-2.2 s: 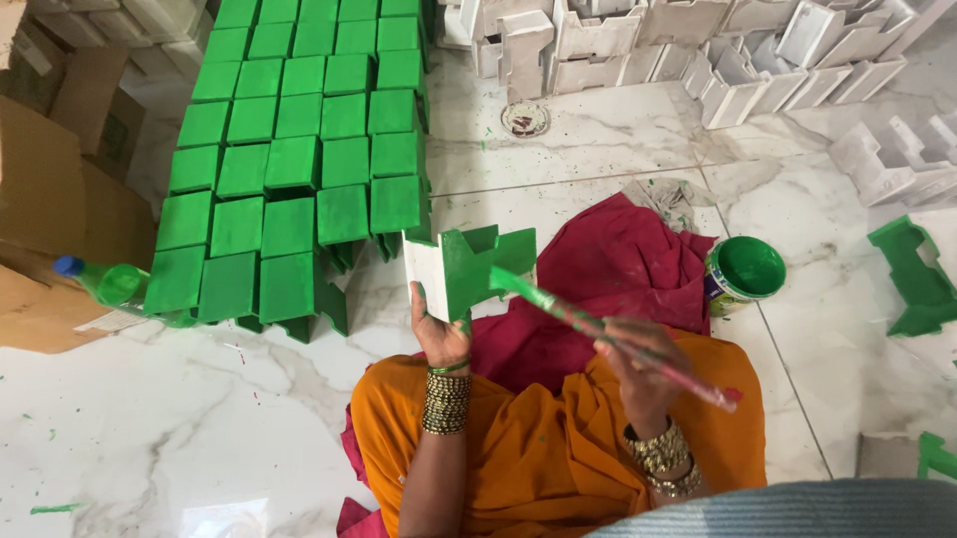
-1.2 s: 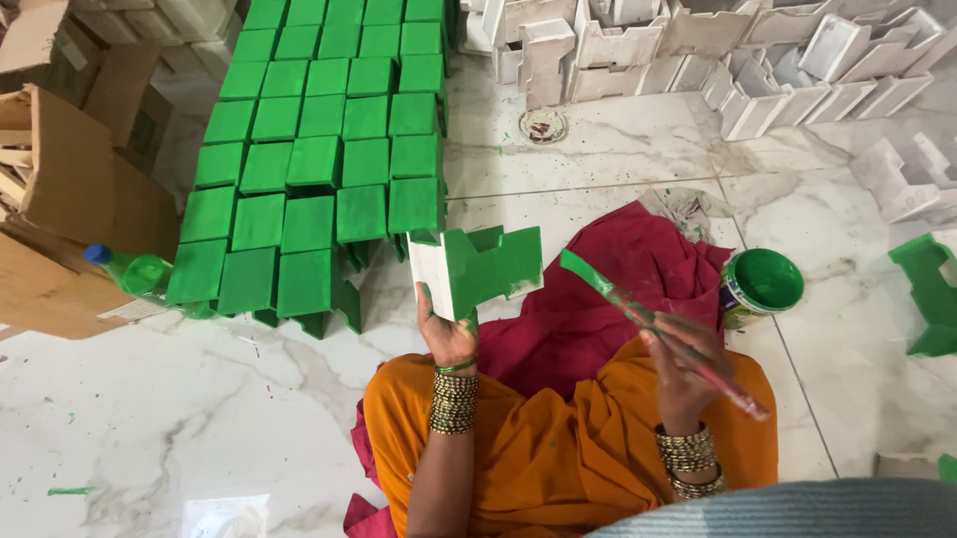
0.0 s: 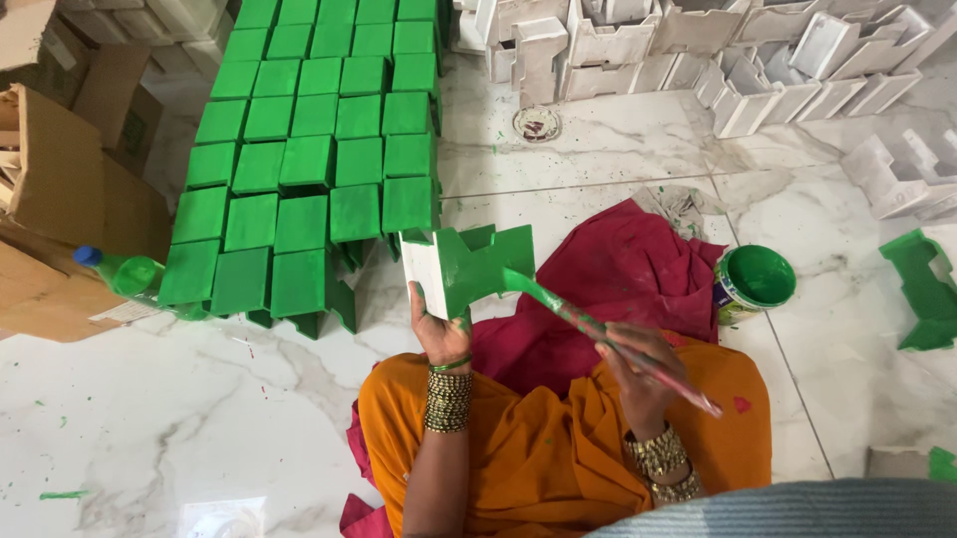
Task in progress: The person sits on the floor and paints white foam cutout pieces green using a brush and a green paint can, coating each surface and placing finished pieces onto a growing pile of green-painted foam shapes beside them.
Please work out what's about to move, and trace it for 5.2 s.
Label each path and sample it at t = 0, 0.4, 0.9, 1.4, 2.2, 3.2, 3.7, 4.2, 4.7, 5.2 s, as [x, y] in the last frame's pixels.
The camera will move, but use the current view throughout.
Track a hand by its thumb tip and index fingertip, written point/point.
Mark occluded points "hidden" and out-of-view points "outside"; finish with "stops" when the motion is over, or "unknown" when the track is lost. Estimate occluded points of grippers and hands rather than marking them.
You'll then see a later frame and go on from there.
right hand: [601, 344]/[615, 329] [629, 343]/[644, 331] [608, 353]/[619, 339] [647, 331]/[660, 321] [629, 311]/[632, 296] [658, 306]/[669, 296] [649, 314]/[661, 305] [650, 317]/[661, 306] [642, 308]/[650, 299] [630, 314]/[637, 305]

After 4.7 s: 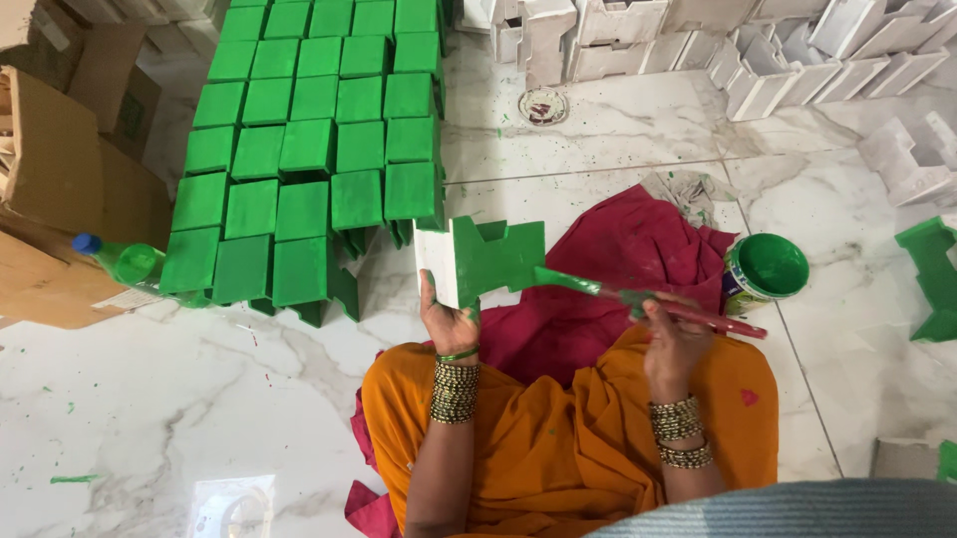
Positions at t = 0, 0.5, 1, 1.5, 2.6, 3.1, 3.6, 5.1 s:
left hand: [419, 272]/[437, 250] [418, 271]/[438, 251] [448, 301]/[458, 259] [526, 306]/[521, 275] [558, 295]/[561, 254] [587, 316]/[592, 272] [588, 321]/[592, 276] [580, 322]/[581, 278]
right hand: [653, 300]/[661, 290] [640, 306]/[647, 296] [727, 294]/[735, 292] [742, 296]/[749, 289] [819, 354]/[821, 342] [734, 398]/[756, 380] [690, 393]/[712, 368] [680, 399]/[696, 379]

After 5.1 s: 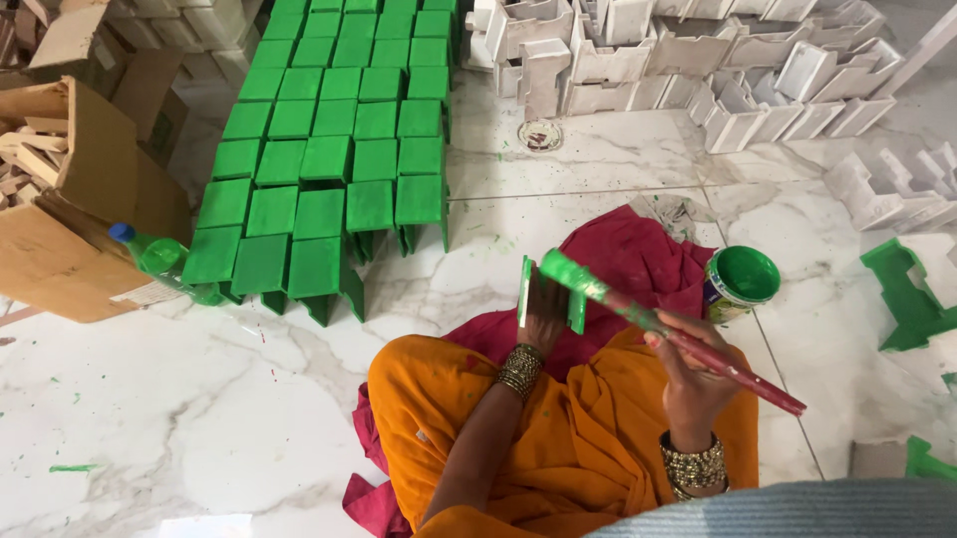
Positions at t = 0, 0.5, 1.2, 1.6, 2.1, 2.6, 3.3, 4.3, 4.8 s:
left hand: [572, 298]/[573, 256] [571, 302]/[583, 263] [560, 295]/[564, 254] [561, 297]/[566, 256] [560, 301]/[568, 258] [564, 298]/[569, 258] [562, 303]/[570, 260] [554, 286]/[546, 246] [555, 292]/[548, 251]
right hand: [654, 334]/[667, 316] [635, 343]/[646, 323] [637, 346]/[649, 327] [612, 354]/[620, 342] [609, 359]/[608, 355] [606, 364]/[607, 358] [605, 374]/[606, 370] [595, 377]/[596, 366] [583, 382]/[580, 373]

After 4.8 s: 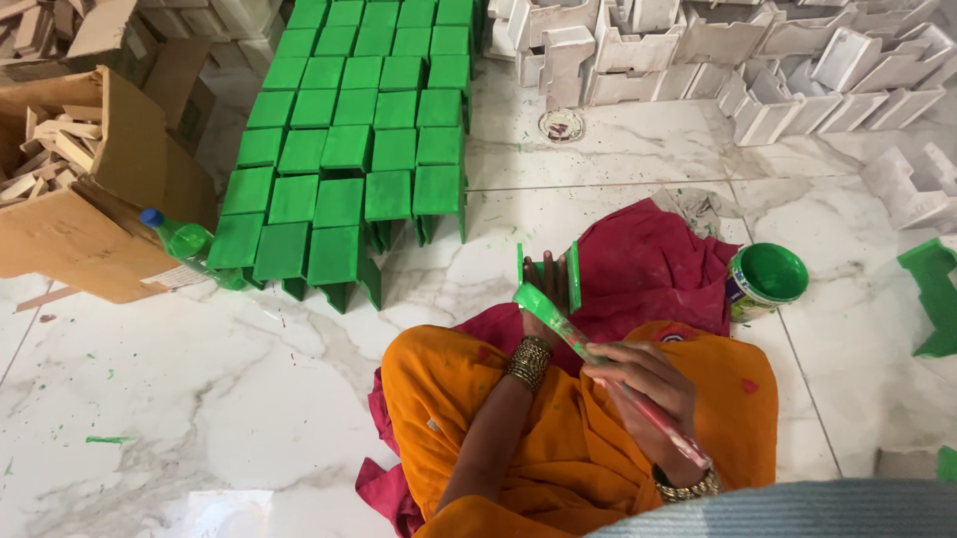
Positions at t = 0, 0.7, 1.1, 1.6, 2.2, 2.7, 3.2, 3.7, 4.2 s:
right hand: [595, 376]/[592, 366] [622, 359]/[633, 342] [647, 335]/[659, 326] [627, 354]/[641, 340] [622, 350]/[638, 336] [618, 347]/[632, 337] [616, 323]/[635, 309] [603, 330]/[619, 319] [607, 350]/[622, 338]

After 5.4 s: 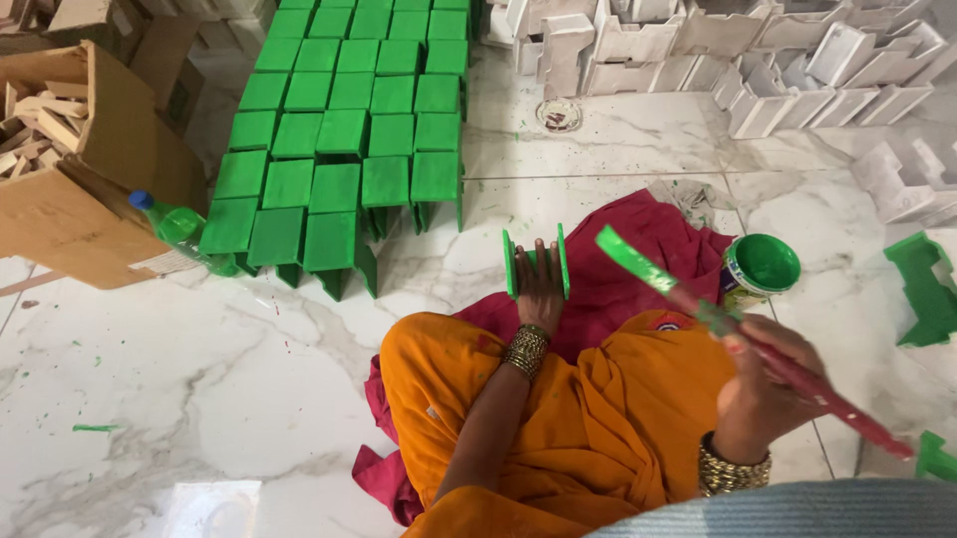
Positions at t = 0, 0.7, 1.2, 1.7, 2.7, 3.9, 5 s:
left hand: [554, 267]/[553, 225] [570, 276]/[565, 273] [560, 255]/[551, 234] [557, 262]/[551, 246] [538, 268]/[535, 256] [540, 268]/[534, 248] [545, 266]/[540, 239]
right hand: [736, 334]/[755, 332] [861, 279]/[884, 278] [788, 226]/[806, 231] [779, 236]/[803, 251] [866, 305]/[887, 306] [818, 322]/[834, 303] [862, 320]/[884, 318]

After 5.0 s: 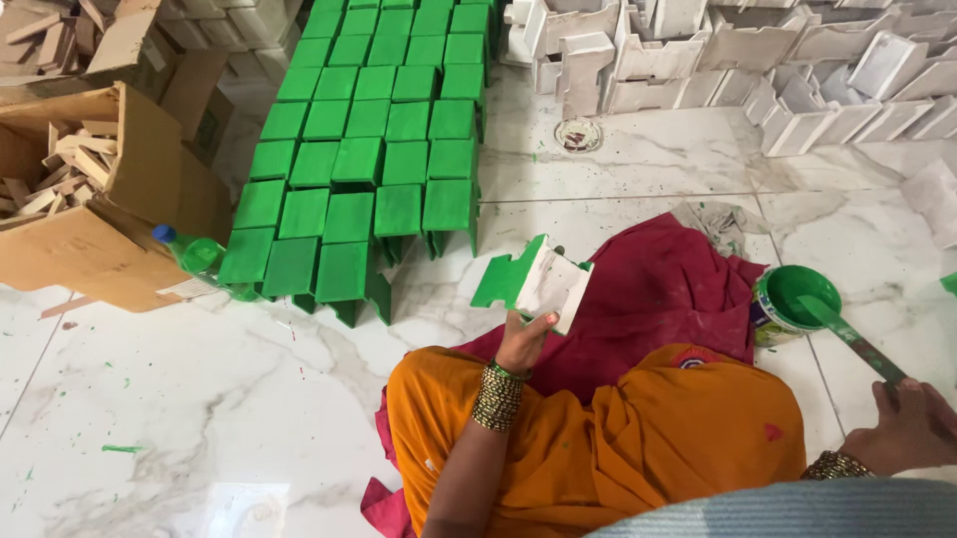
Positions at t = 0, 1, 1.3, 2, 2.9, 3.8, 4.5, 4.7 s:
left hand: [554, 314]/[550, 283] [551, 313]/[546, 276] [546, 317]/[547, 284] [538, 313]/[545, 281] [516, 293]/[573, 290] stops
right hand: [910, 385]/[936, 384] [911, 377]/[928, 385] [909, 380]/[916, 386] [912, 379]/[919, 375] [698, 337]/[717, 320] [757, 335]/[785, 327] [783, 340]/[816, 342] [733, 355]/[766, 349]

